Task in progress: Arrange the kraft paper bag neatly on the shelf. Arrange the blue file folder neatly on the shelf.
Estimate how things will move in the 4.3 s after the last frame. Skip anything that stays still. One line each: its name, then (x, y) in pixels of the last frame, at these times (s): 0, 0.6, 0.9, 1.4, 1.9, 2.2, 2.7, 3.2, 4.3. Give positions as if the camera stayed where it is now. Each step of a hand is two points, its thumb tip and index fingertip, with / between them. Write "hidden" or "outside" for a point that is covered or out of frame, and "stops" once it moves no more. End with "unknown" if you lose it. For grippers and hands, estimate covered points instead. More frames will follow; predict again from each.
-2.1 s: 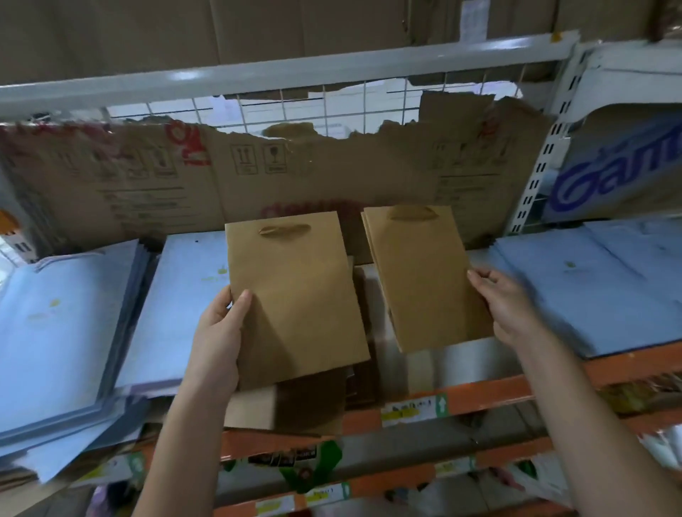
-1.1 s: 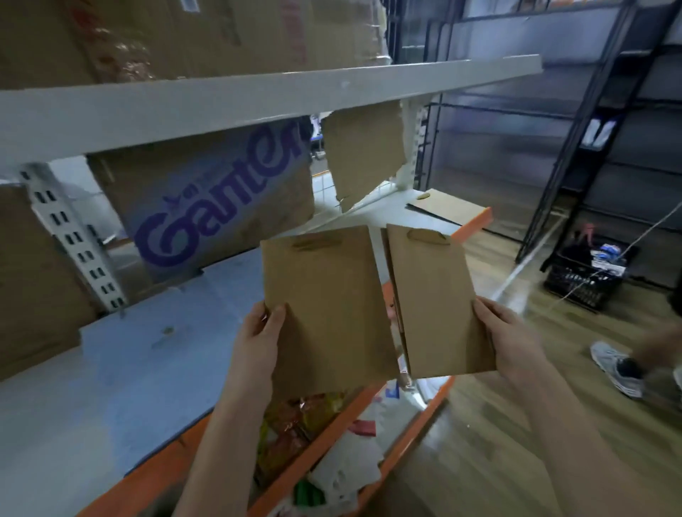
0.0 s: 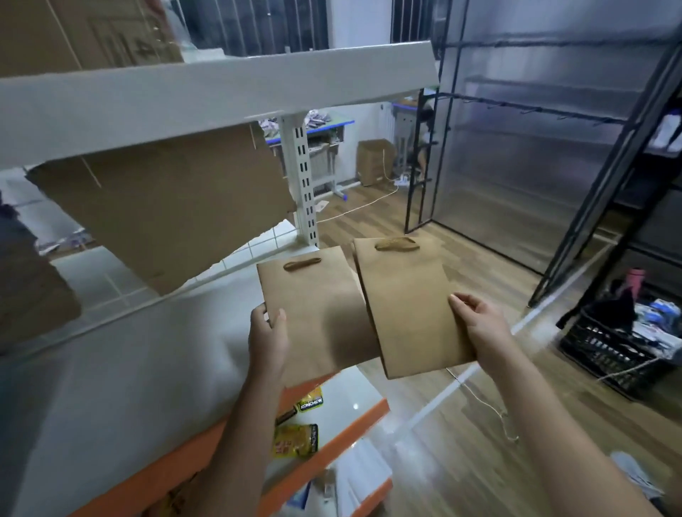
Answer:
small kraft paper bag: (411, 306) (354, 278) (328, 294) (324, 297) stops
left hand: (279, 311)/(273, 307) (287, 314)/(272, 304) (275, 316)/(270, 313) (258, 333)/(248, 325) outside unknown
right hand: (450, 295)/(445, 294) (382, 262)/(379, 263) (354, 274)/(349, 269) (347, 281)/(339, 262) outside outside unknown

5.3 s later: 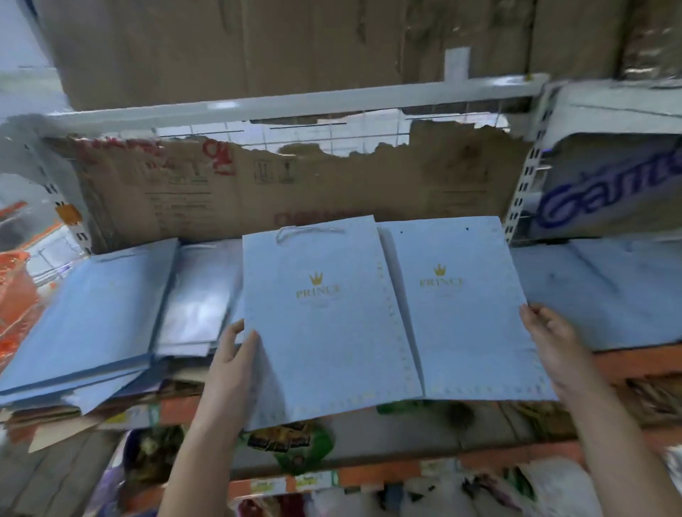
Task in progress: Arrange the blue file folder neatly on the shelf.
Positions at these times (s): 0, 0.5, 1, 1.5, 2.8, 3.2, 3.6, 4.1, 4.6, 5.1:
blue Prince bag with handle: (323, 318) (643, 357) (648, 285) (601, 282) (612, 285) stops
blue Prince bag without handle: (460, 309) outside outside (657, 275) hidden hidden hidden hidden hidden hidden
blue Prince bag with handle: (96, 311) (96, 311) (96, 311) (96, 311) (96, 311) (96, 311) (108, 306) (112, 308) (87, 292) (311, 283)
blue Prince bag without handle: hidden hidden hidden hidden (255, 287) (255, 287) (255, 289) (276, 284) (316, 276) (503, 294)
left hand: (254, 328)/(258, 318) (514, 347)/(525, 340) (533, 290)/(532, 285) (499, 298)/(487, 298) (260, 376)/(252, 391) (89, 388)/(71, 394) (63, 353)/(17, 379) (69, 345)/(18, 364) (31, 327)/(31, 310) (249, 315)/(254, 301)
right hand: (523, 292)/(505, 308) outside outside outside (421, 304)/(409, 301) (286, 279)/(291, 288) (274, 281)/(284, 282) (307, 267)/(315, 267) (354, 262)/(358, 268) (570, 302)/(573, 308)

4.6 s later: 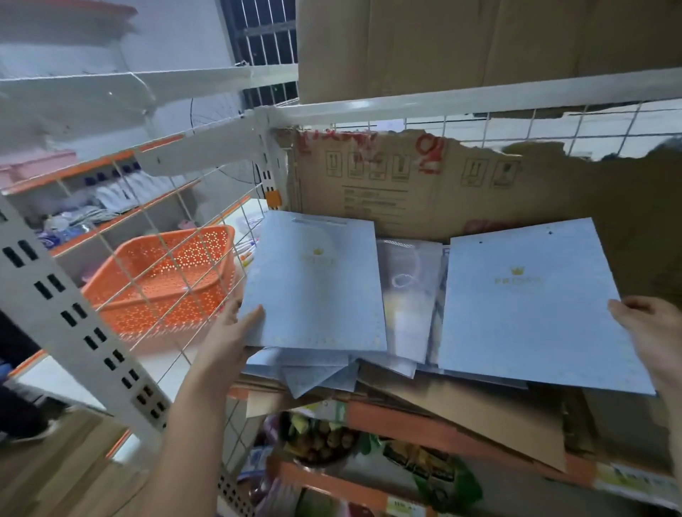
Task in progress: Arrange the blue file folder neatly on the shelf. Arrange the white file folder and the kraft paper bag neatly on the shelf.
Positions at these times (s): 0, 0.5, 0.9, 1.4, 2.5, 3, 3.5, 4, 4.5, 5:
blue Prince bag with handle: (317, 281) (549, 317) outside outside outside stops
blue Prince bag without handle: (533, 305) outside outside outside outside stops
translucent white bag with rope handle: (408, 298) (408, 298) (408, 298) (408, 298) (408, 298) (408, 298) (408, 298) (386, 300) (381, 285) (431, 281)
large kraft paper bag: (521, 374) (521, 374) (521, 374) (521, 374) (521, 374) (521, 374) (521, 374) (517, 369) (548, 350) outside
left hand: (276, 307)/(268, 288) (473, 341)/(476, 324) outside outside outside (668, 448)/(619, 421) (402, 367)/(381, 361) (367, 310)/(325, 306) (347, 290)/(325, 281) (391, 296)/(380, 289)
right hand: (602, 300)/(603, 307) outside unknown

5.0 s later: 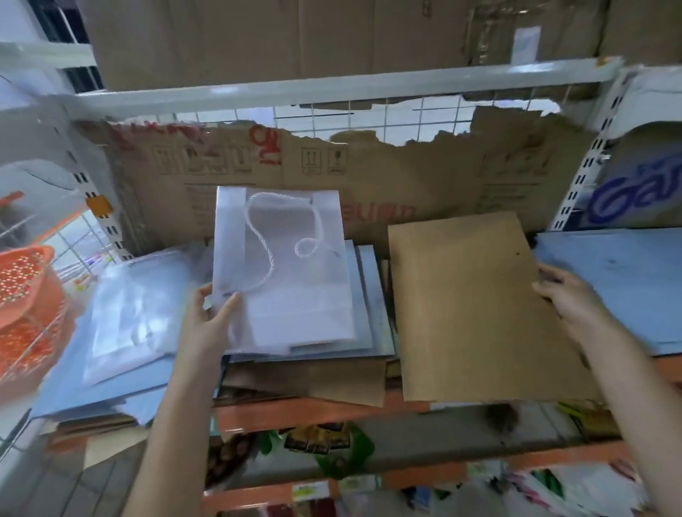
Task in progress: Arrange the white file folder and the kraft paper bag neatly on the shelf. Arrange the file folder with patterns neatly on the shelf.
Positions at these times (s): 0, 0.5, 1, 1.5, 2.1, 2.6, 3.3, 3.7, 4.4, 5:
translucent white bag with rope handle: (282, 269) (410, 286) (461, 296) (605, 285) outside outside outside outside stops
large kraft paper bag: (480, 309) (508, 319) (512, 312) (480, 312) stops
left hand: (238, 291)/(228, 285) (369, 309)/(362, 306) (416, 312)/(411, 310) (558, 290)/(553, 289) outside outside outside outside outside (615, 436)/(576, 440)
right hand: (530, 282)/(531, 264) (547, 293)/(539, 286) (541, 295)/(535, 290) outside outside outside outside outside outside (595, 326)/(563, 319)

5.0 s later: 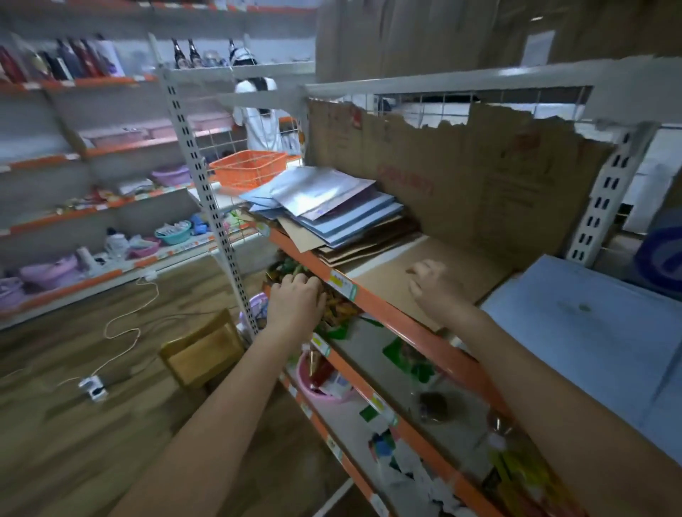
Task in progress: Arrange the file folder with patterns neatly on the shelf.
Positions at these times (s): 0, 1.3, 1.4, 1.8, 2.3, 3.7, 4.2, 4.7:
translucent white bag with black-tipped handles: (314, 190) (315, 196) (314, 190) (333, 196) (401, 236) outside outside outside
pink cartoon girl bag: (341, 198) (338, 195) (343, 194) (383, 214) (475, 284) outside outside hidden
left hand: (324, 290)/(318, 288) (300, 195)/(297, 192) (299, 188)/(300, 188) (314, 201)/(319, 193) (371, 238)/(380, 227) outside outside outside
right hand: (413, 279)/(410, 272) (358, 201)/(361, 203) (364, 200)/(368, 202) (418, 227)/(426, 231) (545, 327)/(553, 334) unknown

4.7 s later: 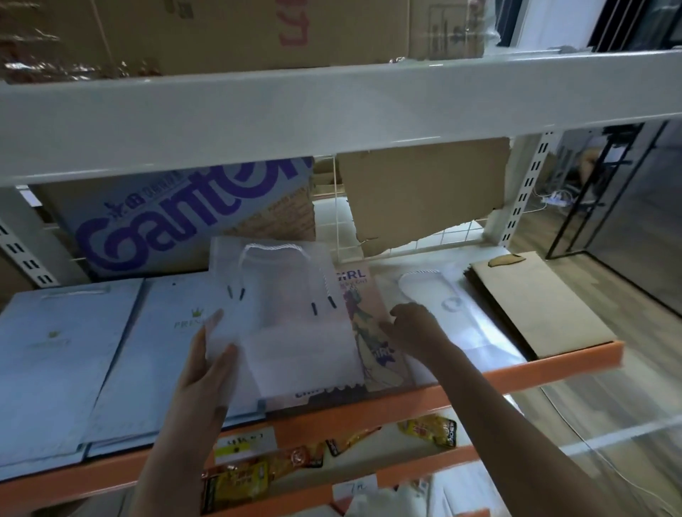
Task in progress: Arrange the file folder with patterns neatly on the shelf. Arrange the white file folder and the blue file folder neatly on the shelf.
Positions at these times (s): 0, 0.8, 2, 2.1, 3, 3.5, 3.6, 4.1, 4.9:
translucent white bag with black-tipped handles: (283, 317) (430, 307) stops
left hand: (232, 344)/(229, 310) (413, 330)/(381, 314) outside outside outside outside outside outside outside
right hand: (384, 316)/(391, 316) (502, 266)/(495, 273) outside outside outside outside outside outside outside

